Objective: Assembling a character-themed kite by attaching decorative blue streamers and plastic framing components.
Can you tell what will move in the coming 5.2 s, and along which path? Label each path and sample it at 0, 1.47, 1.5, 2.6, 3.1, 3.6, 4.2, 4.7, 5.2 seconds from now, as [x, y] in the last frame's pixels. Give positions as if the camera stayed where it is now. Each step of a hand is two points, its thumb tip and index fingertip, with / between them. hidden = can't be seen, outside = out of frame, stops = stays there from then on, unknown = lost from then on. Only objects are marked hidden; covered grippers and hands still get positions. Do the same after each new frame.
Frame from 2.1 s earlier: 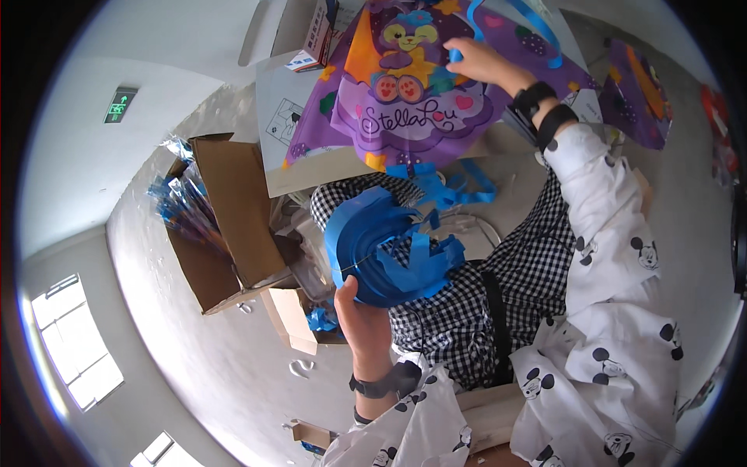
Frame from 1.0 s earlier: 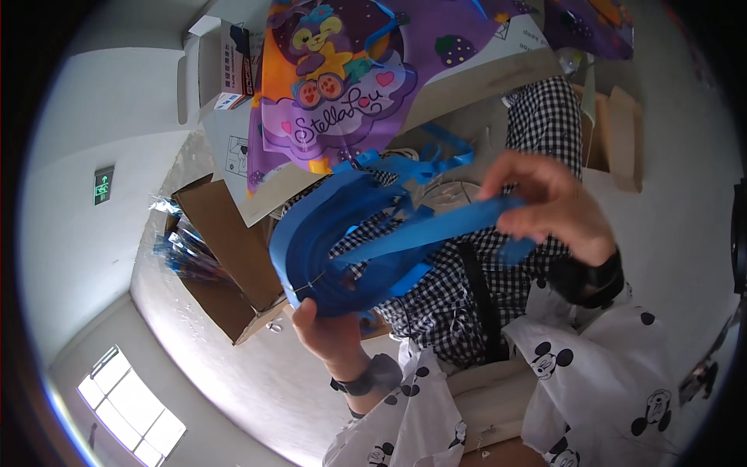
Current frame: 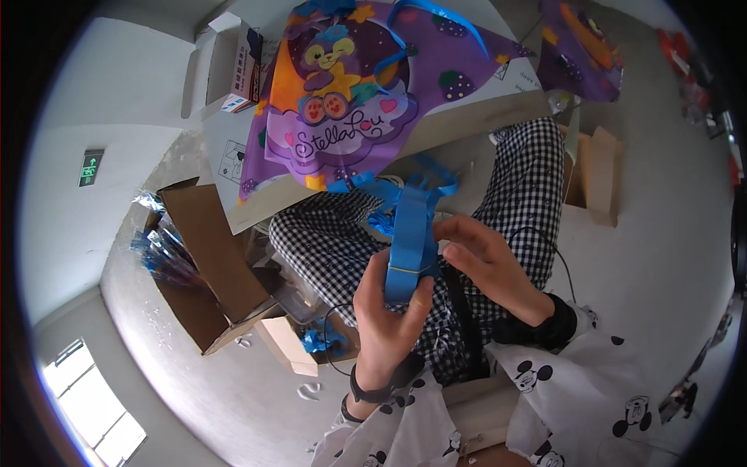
bundle of blue streamers: [410, 239] [474, 221] [472, 220] [453, 165] [436, 192] [483, 161] [456, 29] outside outside
blue streamer strip: hidden hidden hidden hidden hidden [336, 312] [291, 280] [330, 251] [461, 228]
left hand: [426, 280]/[403, 256] [432, 280]/[422, 243] [429, 275]/[420, 239] [431, 253]/[410, 201] [453, 243]/[448, 275] [255, 401]/[266, 414] [298, 358]/[310, 357] [314, 294]/[318, 290] [469, 268]/[474, 269]
right hand: [440, 254]/[429, 243] [452, 264]/[455, 205] [451, 261]/[455, 205] [495, 210]/[486, 144] [458, 208]/[456, 164] [512, 151]/[510, 136] outside outside [476, 221]/[447, 256]

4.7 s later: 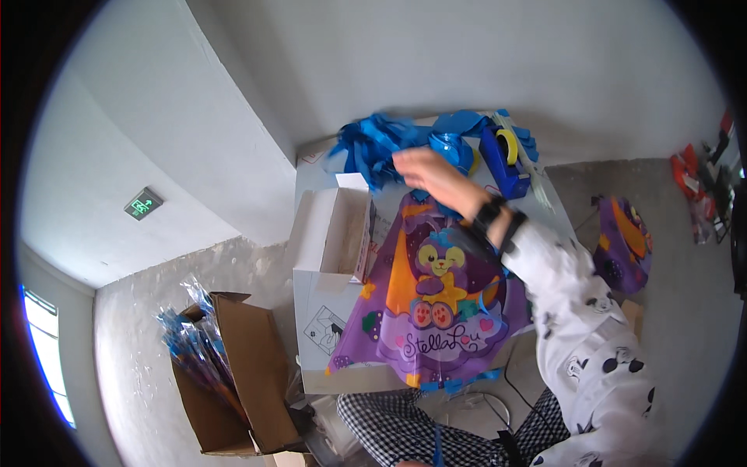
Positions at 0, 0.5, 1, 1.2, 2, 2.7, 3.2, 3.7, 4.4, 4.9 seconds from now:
blue streamer strip: [513, 217] [513, 217] [513, 217] [513, 217] [525, 352] [498, 397] [539, 429] [528, 423] [548, 431] [547, 428]
blue streamer strip: [439, 446] [537, 432] [577, 413] [607, 403] [626, 185] [473, 242] stops
left hand: outside [554, 460]/[552, 459] [528, 446]/[531, 447] [496, 349]/[492, 336] [468, 433]/[460, 421] [501, 441]/[499, 439] [519, 430]/[504, 413] [525, 430]/[522, 421] [529, 427]/[533, 426] [543, 421]/[539, 404]
right hand: [398, 159]/[393, 158] [553, 429]/[522, 448] [649, 345]/[652, 344] [671, 356]/[672, 368] [611, 35]/[577, 52] [490, 373]/[469, 327] [548, 440]/[551, 424] [544, 438]/[546, 429] [549, 440]/[554, 430] [560, 435]/[560, 417]

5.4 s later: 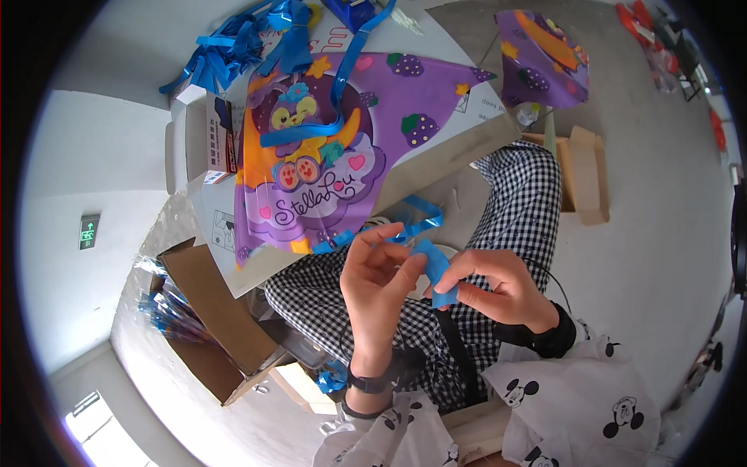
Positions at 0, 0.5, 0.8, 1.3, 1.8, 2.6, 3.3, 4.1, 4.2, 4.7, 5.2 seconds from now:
purple StellaLou kite: [310, 155] [310, 155] [310, 155] [310, 155] [310, 155] [310, 155] [310, 155] [310, 155] [310, 155] [314, 140] [316, 134]
blue streamer strip: [435, 269] [458, 187] [462, 171] [455, 159] [468, 138] [469, 134] [469, 131] [467, 131] [464, 127] [481, 133] [463, 143]
blue streamer strip: [338, 91] [338, 91] [338, 91] [338, 91] [347, 65] [275, 17] hidden hidden hidden hidden hidden
left hand: [421, 259]/[400, 228] [425, 173]/[409, 154] [421, 150]/[414, 133] [374, 142]/[361, 122] [331, 100]/[311, 96] [262, 23]/[255, 19] outside/[340, 0] [351, 20]/[347, 24] [373, 28]/[370, 31] [432, 172]/[431, 139] [432, 145]/[421, 139]
right hand: [452, 286]/[443, 286] [489, 212]/[489, 207] [499, 190]/[500, 186] [467, 173]/[464, 171] [474, 151]/[474, 149] [475, 147]/[475, 147] [476, 145]/[474, 145] [473, 145]/[471, 145] [476, 142]/[474, 142] [487, 146]/[486, 145] [469, 155]/[468, 154]

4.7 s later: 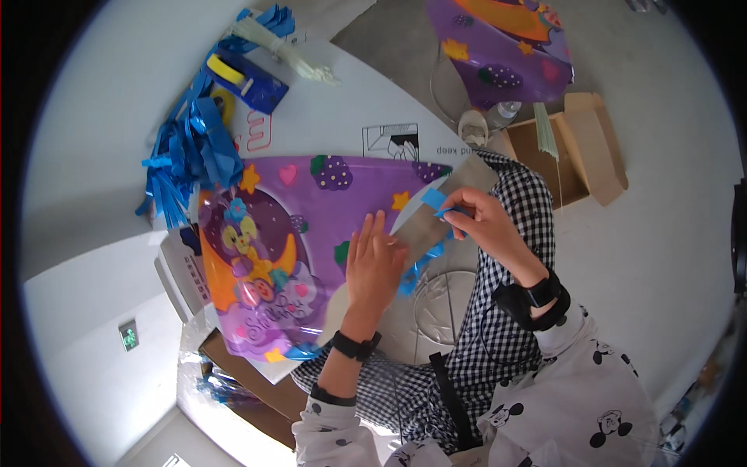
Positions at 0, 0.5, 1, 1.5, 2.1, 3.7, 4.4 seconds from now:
blue streamer strip: [437, 201] [422, 211] [427, 214] [425, 217] [419, 211] stops
left hand: [400, 250]/[387, 219] [390, 225]/[376, 225] [414, 209]/[386, 205] [412, 208]/[384, 205] [402, 207]/[382, 205] [394, 223]/[391, 216] [392, 209]/[389, 208]
right hand: [446, 216]/[446, 213] [431, 224]/[431, 221] [436, 223]/[436, 216] [443, 238]/[440, 234] stops

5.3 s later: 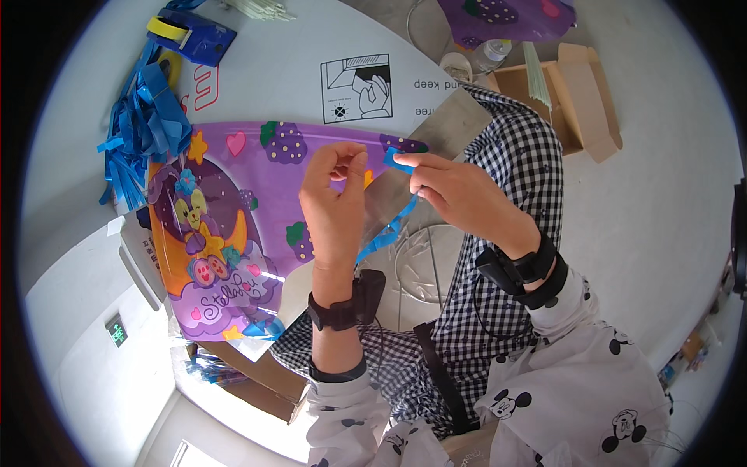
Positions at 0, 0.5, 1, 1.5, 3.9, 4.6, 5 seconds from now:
blue streamer strip: [397, 160] [396, 160] [398, 167] [398, 167] [580, 432] [269, 414] [270, 402]
left hand: [360, 155]/[357, 150] [369, 157]/[378, 130] [368, 151]/[392, 121] [373, 144]/[392, 119] [420, 211]/[377, 182] [271, 387]/[264, 374] [268, 409]/[266, 405]

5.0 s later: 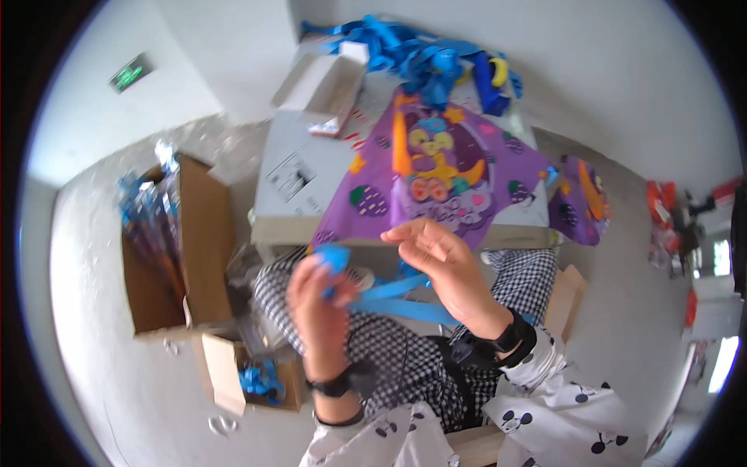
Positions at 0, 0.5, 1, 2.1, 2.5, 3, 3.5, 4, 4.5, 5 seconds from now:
blue streamer strip: [336, 266] [363, 300] [392, 287] [351, 250] [327, 252] [335, 252] [332, 251] stops
left hand: [314, 271]/[318, 265] [394, 307]/[399, 307] [395, 295]/[398, 295] [338, 259]/[341, 262] [322, 256]/[324, 261] [333, 253]/[335, 258] [332, 251]/[335, 256] stops
right hand: [412, 236]/[407, 235] [507, 90]/[508, 96] [506, 90]/[504, 92] [511, 112]/[512, 115] [433, 137]/[431, 129] [334, 229]/[328, 195] [337, 241]/[327, 200] [336, 240]/[331, 199] stops

